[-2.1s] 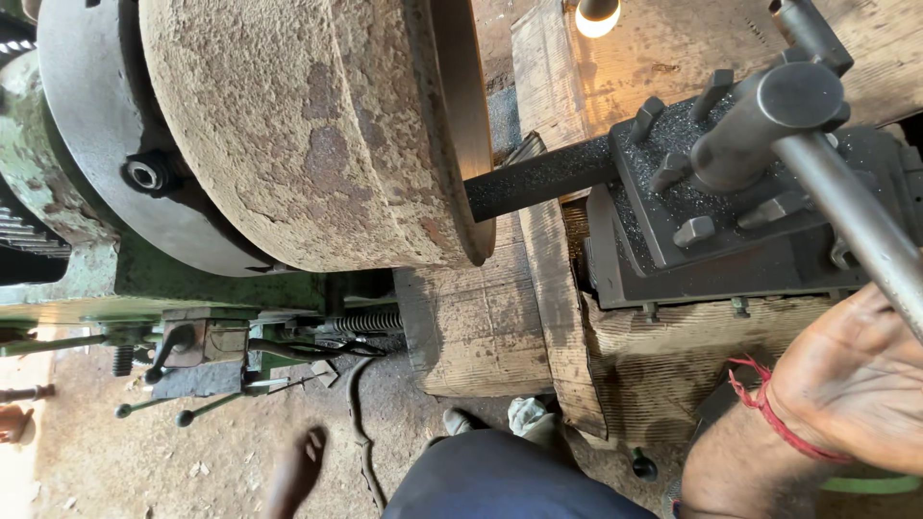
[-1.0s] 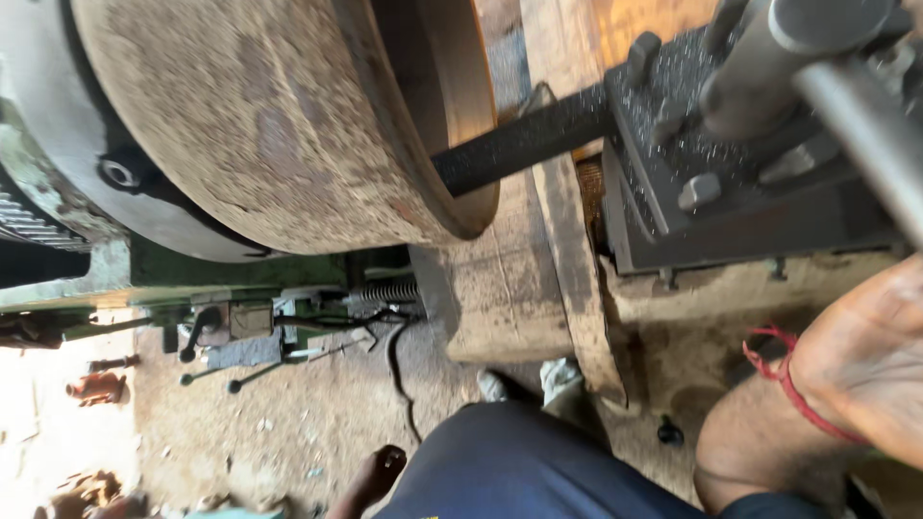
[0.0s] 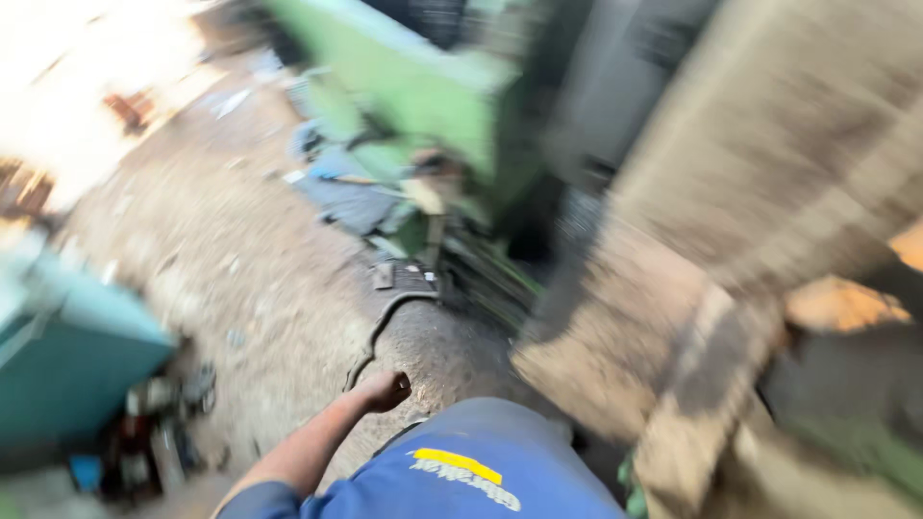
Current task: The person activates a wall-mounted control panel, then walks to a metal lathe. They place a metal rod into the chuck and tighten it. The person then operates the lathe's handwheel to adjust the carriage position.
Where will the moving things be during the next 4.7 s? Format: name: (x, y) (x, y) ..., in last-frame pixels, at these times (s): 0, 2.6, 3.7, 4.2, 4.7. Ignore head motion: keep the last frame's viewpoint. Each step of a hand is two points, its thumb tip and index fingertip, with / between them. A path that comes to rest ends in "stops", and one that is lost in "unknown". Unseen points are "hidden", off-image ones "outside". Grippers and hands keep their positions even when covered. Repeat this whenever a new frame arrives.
left hand: (414, 392)/(411, 388) outside (446, 163)/(431, 131) (475, 357)/(491, 347) (511, 387)/(517, 385)
right hand: (839, 439)/(873, 430) (177, 328)/(164, 323) (449, 409)/(457, 407) (479, 436)/(482, 432) (516, 483)/(514, 487)

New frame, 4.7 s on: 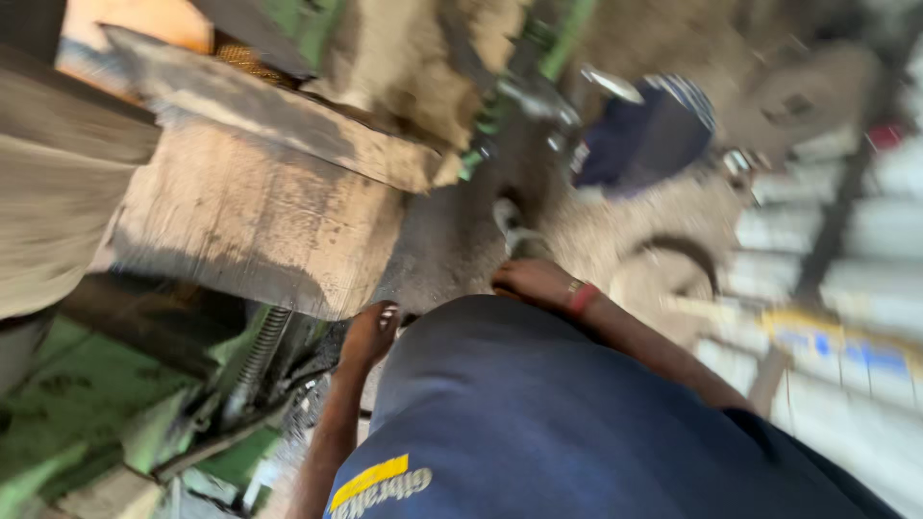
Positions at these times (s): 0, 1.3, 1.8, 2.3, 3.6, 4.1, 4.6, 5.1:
dark blue cloth-padded stool seat: (645, 137) hidden (673, 85) (678, 67) (633, 102) (642, 142) (646, 165) (625, 154)
left hand: (403, 309)/(400, 299) (576, 195)/(569, 191) (564, 189)/(555, 194) (562, 196)/(553, 200) (650, 105)/(605, 126) (671, 154)/(643, 175) (641, 170)/(612, 177) (623, 166)/(600, 166)
right hand: (498, 291)/(502, 290) (660, 83)/(647, 82) (664, 95)/(649, 63) (668, 91)/(653, 96) (650, 87)/(614, 81) (662, 125)/(621, 125) (638, 176)/(609, 177) (634, 140)/(611, 142)

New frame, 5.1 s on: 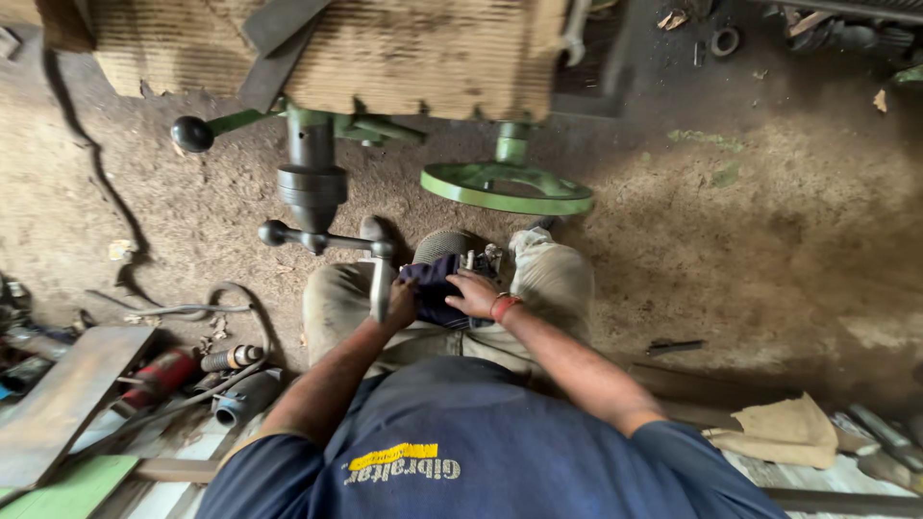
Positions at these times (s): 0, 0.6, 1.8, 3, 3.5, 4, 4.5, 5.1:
green lathe carriage handwheel: (506, 187) (500, 183) (504, 139) (517, 156) stops
left hand: (423, 291)/(421, 266) (479, 205)/(470, 165) (480, 148)/(466, 119) (473, 153)/(477, 130) (470, 151)/(474, 124) (470, 152)/(472, 124) (469, 150)/(471, 124) (463, 156)/(468, 134)
right hand: (435, 297)/(436, 271) (492, 203)/(519, 178) (484, 163)/(517, 132) (471, 168)/(504, 129) (499, 171)/(531, 141) (499, 172)/(532, 141) (497, 172)/(530, 142) (491, 172)/(524, 145)

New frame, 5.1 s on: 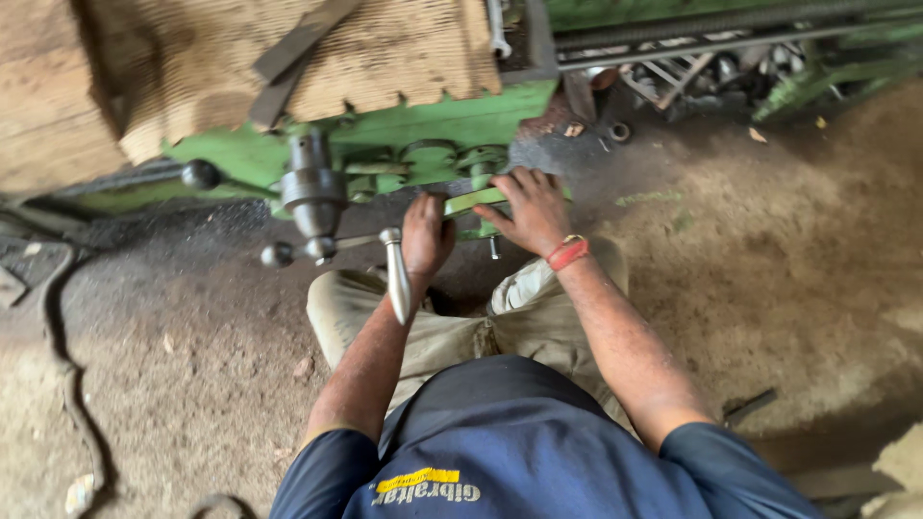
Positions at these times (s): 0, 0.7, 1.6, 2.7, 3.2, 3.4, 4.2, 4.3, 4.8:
green lathe carriage handwheel: (487, 202) (473, 205) (469, 208) (490, 191) stops
right hand: (476, 210)/(495, 184) (454, 218)/(478, 187) (455, 217)/(479, 190) (483, 204)/(509, 182) stops

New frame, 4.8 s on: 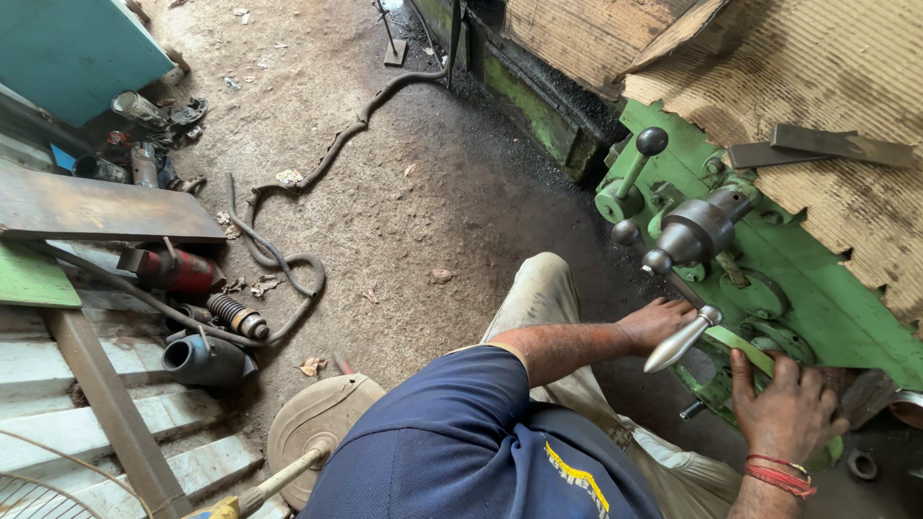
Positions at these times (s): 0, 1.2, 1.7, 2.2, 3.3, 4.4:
green lathe carriage handwheel: (751, 358) (762, 368) (765, 371) (767, 372) (745, 365) (747, 374)
left hand: (680, 345)/(702, 314) (710, 353)/(731, 337) (706, 350)/(724, 334) (704, 348)/(724, 332) (708, 331)/(714, 326) (693, 339)/(709, 327)
right hand: (735, 362)/(776, 376) (757, 378)/(794, 384) (765, 384)/(800, 395) (762, 377)/(799, 388) (744, 370)/(785, 375) (735, 366)/(776, 374)

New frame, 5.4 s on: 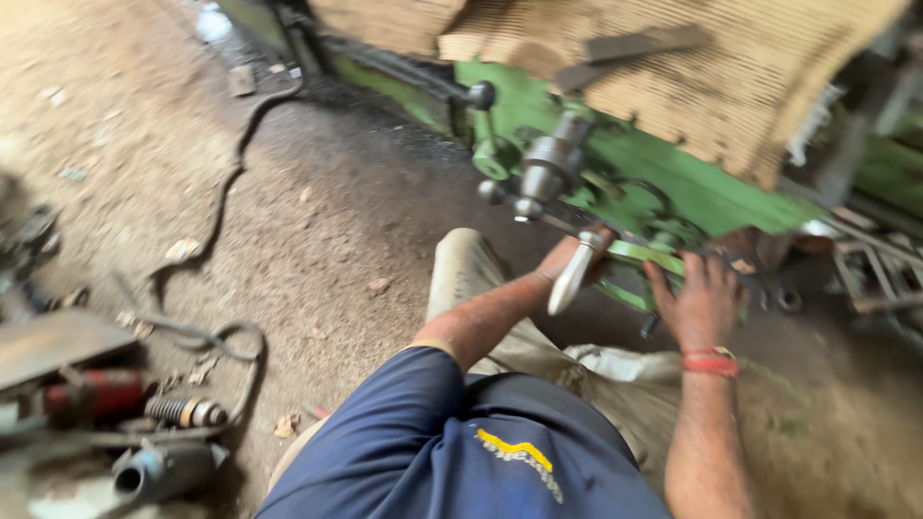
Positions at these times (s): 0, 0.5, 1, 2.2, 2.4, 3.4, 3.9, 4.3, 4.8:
green lathe carriage handwheel: (652, 264) (654, 259) (674, 246) (674, 277) (672, 274) (674, 269) (670, 269) (669, 274) (662, 271)
left hand: (612, 260)/(613, 240) (613, 261)/(618, 241) (626, 257)/(630, 229) (629, 267)/(636, 246) (627, 266)/(634, 244) (629, 262)/(635, 241) (629, 263)/(633, 245) (619, 264)/(629, 244) (616, 261)/(624, 242)
right hand: (646, 265)/(683, 262) (652, 265)/(687, 260) (673, 258)/(710, 245) (659, 277)/(701, 265) (682, 290)/(717, 274) (686, 279)/(719, 268) (681, 280)/(712, 268) (676, 281)/(710, 272) (671, 278)/(707, 270)

